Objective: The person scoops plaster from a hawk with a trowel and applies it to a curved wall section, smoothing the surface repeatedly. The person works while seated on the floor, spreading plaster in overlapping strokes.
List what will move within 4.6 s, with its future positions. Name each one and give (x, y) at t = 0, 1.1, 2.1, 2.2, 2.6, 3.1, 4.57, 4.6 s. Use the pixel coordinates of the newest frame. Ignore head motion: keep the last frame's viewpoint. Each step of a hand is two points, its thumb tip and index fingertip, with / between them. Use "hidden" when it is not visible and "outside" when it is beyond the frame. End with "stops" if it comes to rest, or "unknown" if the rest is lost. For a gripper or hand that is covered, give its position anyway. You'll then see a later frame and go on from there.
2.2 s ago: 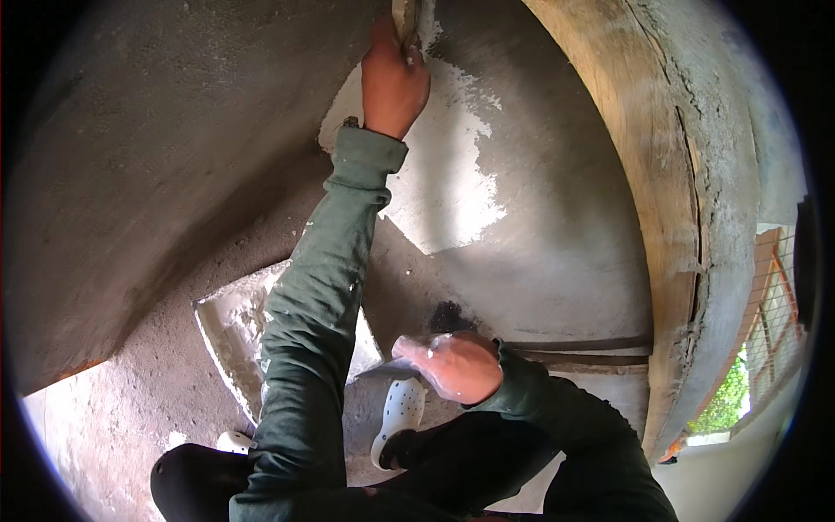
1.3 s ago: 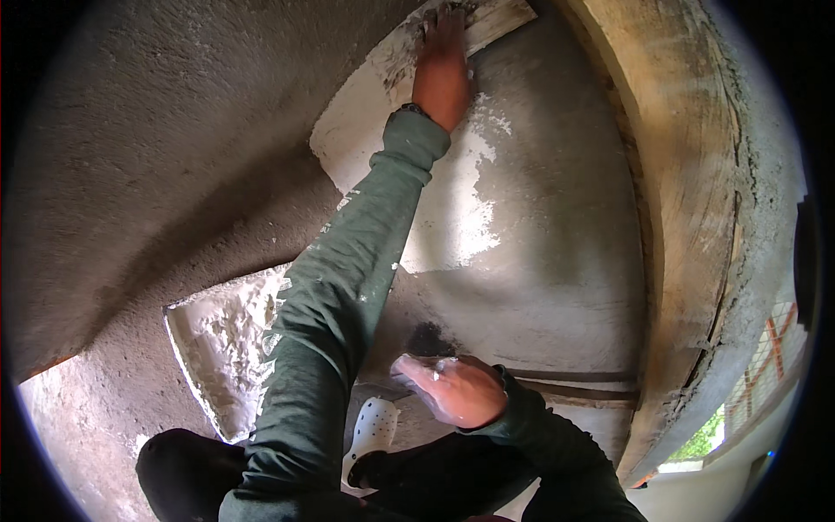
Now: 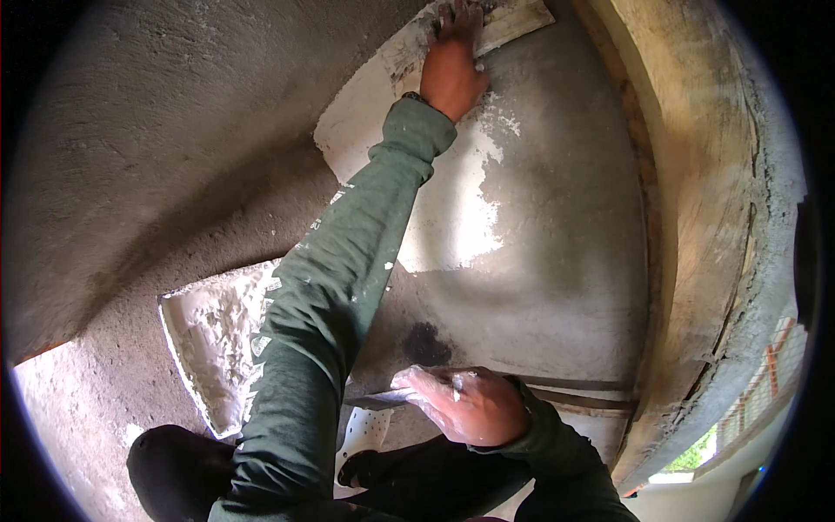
large rectangular plastering trowel: (465, 34) (512, 98) (428, 57) (428, 60) (429, 62) (450, 81) (472, 26) (470, 22)
small metal putty scraper: (384, 398) (395, 414) (412, 374) (411, 371) (414, 366) (419, 374) (424, 383) (424, 383)
left hand: (471, 59)/(472, 2) (508, 134)/(528, 78) (430, 85)/(429, 35) (430, 86)/(430, 35) (431, 87)/(431, 36) (455, 120)/(459, 66) (473, 62)/(477, 4) (473, 59)/(476, 3)
right hand: (421, 397)/(403, 371) (438, 411)/(421, 389) (457, 373)/(438, 350) (456, 370)/(439, 347) (454, 362)/(442, 345) (466, 372)/(452, 351) (473, 383)/(461, 360) (473, 383)/(462, 359)

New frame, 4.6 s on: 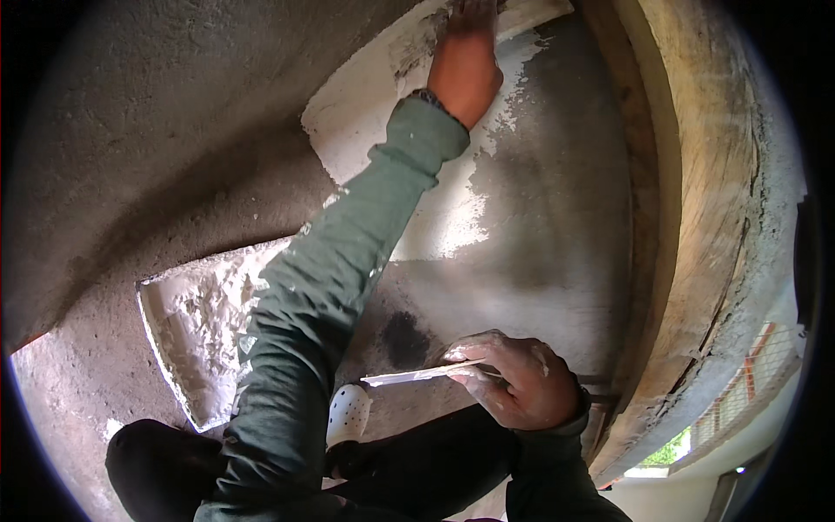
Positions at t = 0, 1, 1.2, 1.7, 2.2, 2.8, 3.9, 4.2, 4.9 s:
large rectangular plastering trowel: (478, 18) (372, 189) (369, 176) (397, 223) (341, 225) (346, 231) (485, 7) (480, 15) (485, 21)
small metal putty scraper: (417, 375) (472, 247) (438, 276) (465, 219) (525, 163) (445, 210) (444, 271) stops
left hand: (477, 55)/(487, 1) (336, 154)/(350, 139) (324, 137)/(342, 123) (371, 181)/(390, 150) (293, 192)/(319, 152) (292, 177)/(326, 149) (481, 43)/outside (480, 36)/outside (487, 48)/outside
right hand: (466, 375)/(455, 351) (495, 281)/(496, 261) (459, 319)/(448, 304) (468, 278)/(453, 254) (549, 212)/(559, 177) (464, 221)/(456, 202) (462, 264)/(458, 260) (467, 266)/(466, 270) (467, 274)/(465, 270)

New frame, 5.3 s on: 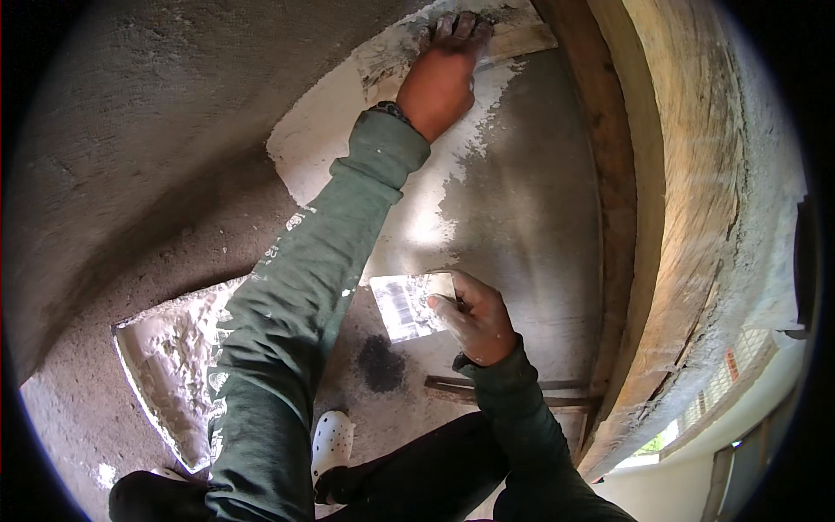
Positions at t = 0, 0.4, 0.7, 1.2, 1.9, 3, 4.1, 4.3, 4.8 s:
large rectangular plastering trowel: (454, 44) (477, 84) (494, 143) (480, 93) (352, 229) (373, 280) (488, 224) (491, 247) (385, 127)
small metal putty scraper: (412, 305) (403, 307) (394, 331) (410, 357) (456, 296) (445, 254) (450, 433) stops
left hand: (461, 67)/(488, 27) (479, 118)/(514, 73) (483, 173)/(523, 132) (475, 121)/(505, 72) (316, 194)/(335, 185) (351, 247)/(368, 225) (475, 261)/(488, 222) (475, 275)/(472, 232) (394, 172)/(376, 129)
right hand: (432, 301)/(435, 299) (419, 300)/(429, 301) (406, 317)/(417, 314) (424, 350)/(429, 344) (474, 324)/(464, 301) (471, 250)/(463, 236) (457, 431)/(452, 424) (456, 431)/(441, 418) (457, 429)/(448, 423)

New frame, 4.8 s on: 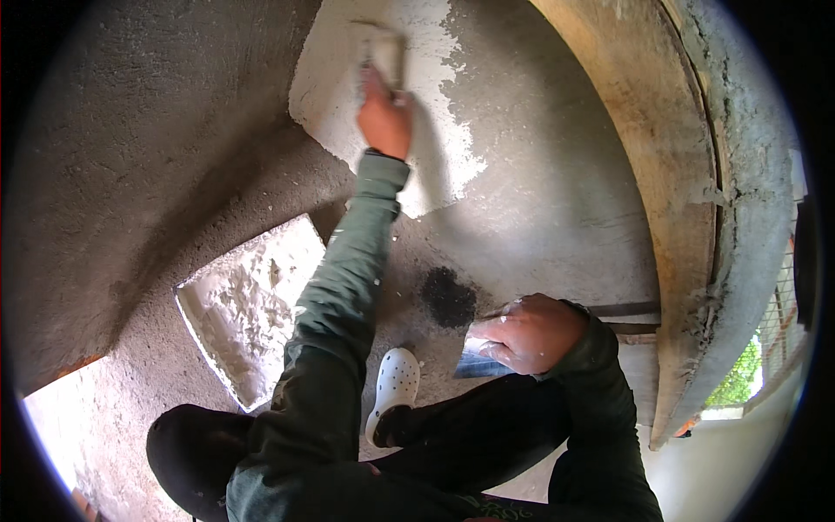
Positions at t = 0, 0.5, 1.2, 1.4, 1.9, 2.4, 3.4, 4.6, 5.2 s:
large rectangular plastering trowel: (378, 63) (417, 66) (436, 121) (402, 182) (412, 216) (415, 232) (411, 135) (416, 214) (387, 218)
small metal putty scraper: (484, 350) (479, 354) (482, 337) (457, 286) (445, 231) (489, 204) (517, 369) (429, 188) (448, 134)
left hand: (402, 99)/(370, 67) (427, 105)/(402, 61) (439, 152)/(427, 118) (378, 178)/(376, 163) (393, 200)/(399, 178) (394, 219)/(405, 189) (424, 140)/(411, 110) (395, 191)/(401, 170) (361, 196)/(371, 183)
right hand: (494, 346)/(485, 338) (493, 348)/(485, 339) (493, 327)/(473, 316) (496, 276)/(478, 259) (463, 272)/(444, 249) (512, 211)/(509, 192) (535, 369)/(532, 361) (447, 222)/(432, 193) (463, 138)/(451, 119)

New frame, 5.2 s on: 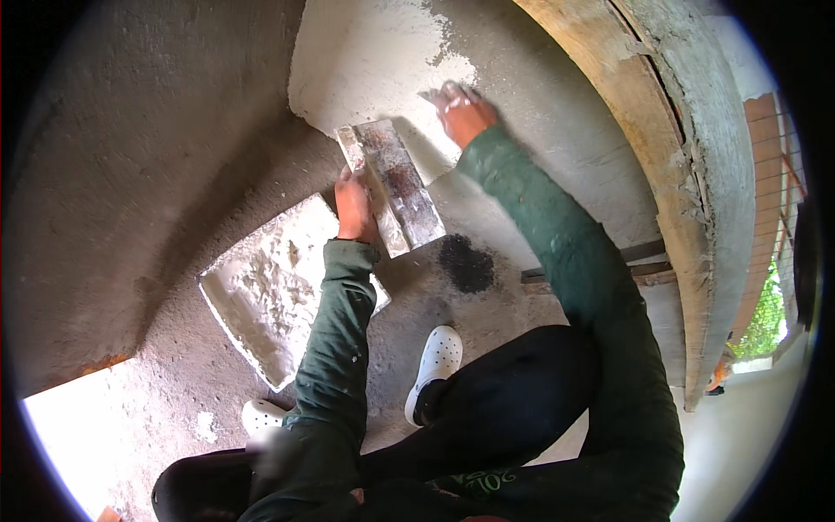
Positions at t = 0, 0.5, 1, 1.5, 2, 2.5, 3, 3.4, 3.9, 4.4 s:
large rectangular plastering trowel: (391, 185) (389, 178) (369, 167) (425, 49) (449, 189) (397, 200) (428, 212) (419, 221) (423, 215) (437, 215)
small metal putty scraper: (436, 99) (453, 26) (447, 57) (531, 234) (521, 210) (491, 206) (483, 152) (477, 199) (437, 217) (463, 181)
left hand: (364, 167)/(372, 156) (354, 163)/(362, 149) (341, 154)/(346, 140) (441, 77)/(407, 34) (434, 159)/(437, 150) (365, 176)/(374, 165) (405, 191)/(413, 168) (396, 193)/(407, 180) (403, 215)/(413, 197) (416, 219)/(421, 185)
right hand: (450, 101)/(436, 86) (449, 27)/(446, 9) (452, 61)/(452, 44) (560, 232)/(566, 209) (554, 199)/(546, 190) (499, 213)/(495, 202) (504, 183)/(500, 161) (494, 195)/(486, 188) (452, 240)/(449, 223) (466, 215)/(459, 195)

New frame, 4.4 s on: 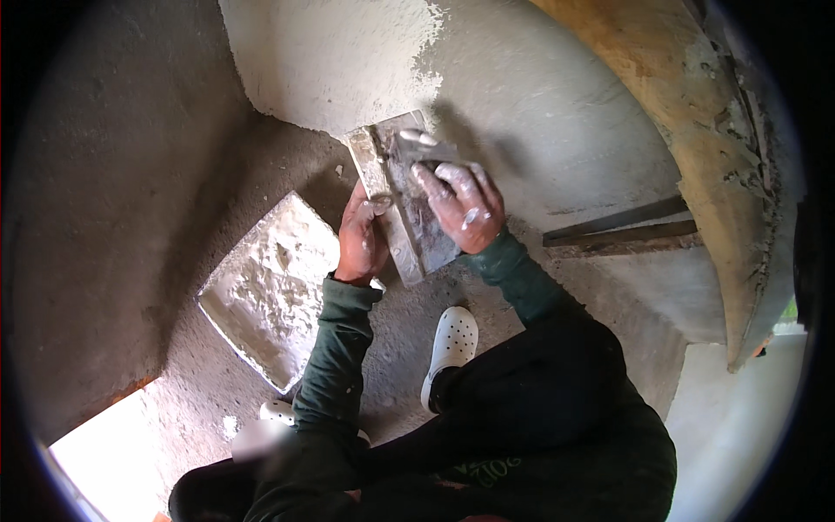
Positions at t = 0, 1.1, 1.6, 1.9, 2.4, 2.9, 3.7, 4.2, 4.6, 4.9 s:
large rectangular plastering trowel: (407, 196) (413, 195) (427, 168) (442, 180) (417, 204) (384, 209) (259, 212) (234, 232) (234, 232) (248, 225)
small metal putty scraper: (425, 151) (494, 230) (492, 238) (524, 213) (432, 172) (408, 151) (404, 162) (367, 135) (393, 86) (342, 131)
left hand: (381, 205)/(384, 164) (404, 199)/(404, 191) (429, 156)/(430, 161) (434, 174)/(436, 172) (404, 198)/(409, 181) (361, 203)/(367, 190) (222, 224)/(233, 208) (196, 245)/(205, 230) (200, 249)/(208, 235) (216, 239)/(224, 224)
right hand: (438, 190)/(420, 170) (512, 221)/(507, 214) (508, 231)/(502, 222) (538, 214)/(534, 204) (442, 200)/(425, 180) (439, 159)/(432, 145) (410, 164)/(408, 154) (375, 138)/(374, 128) (395, 93)/(394, 78) (347, 134)/(343, 126)

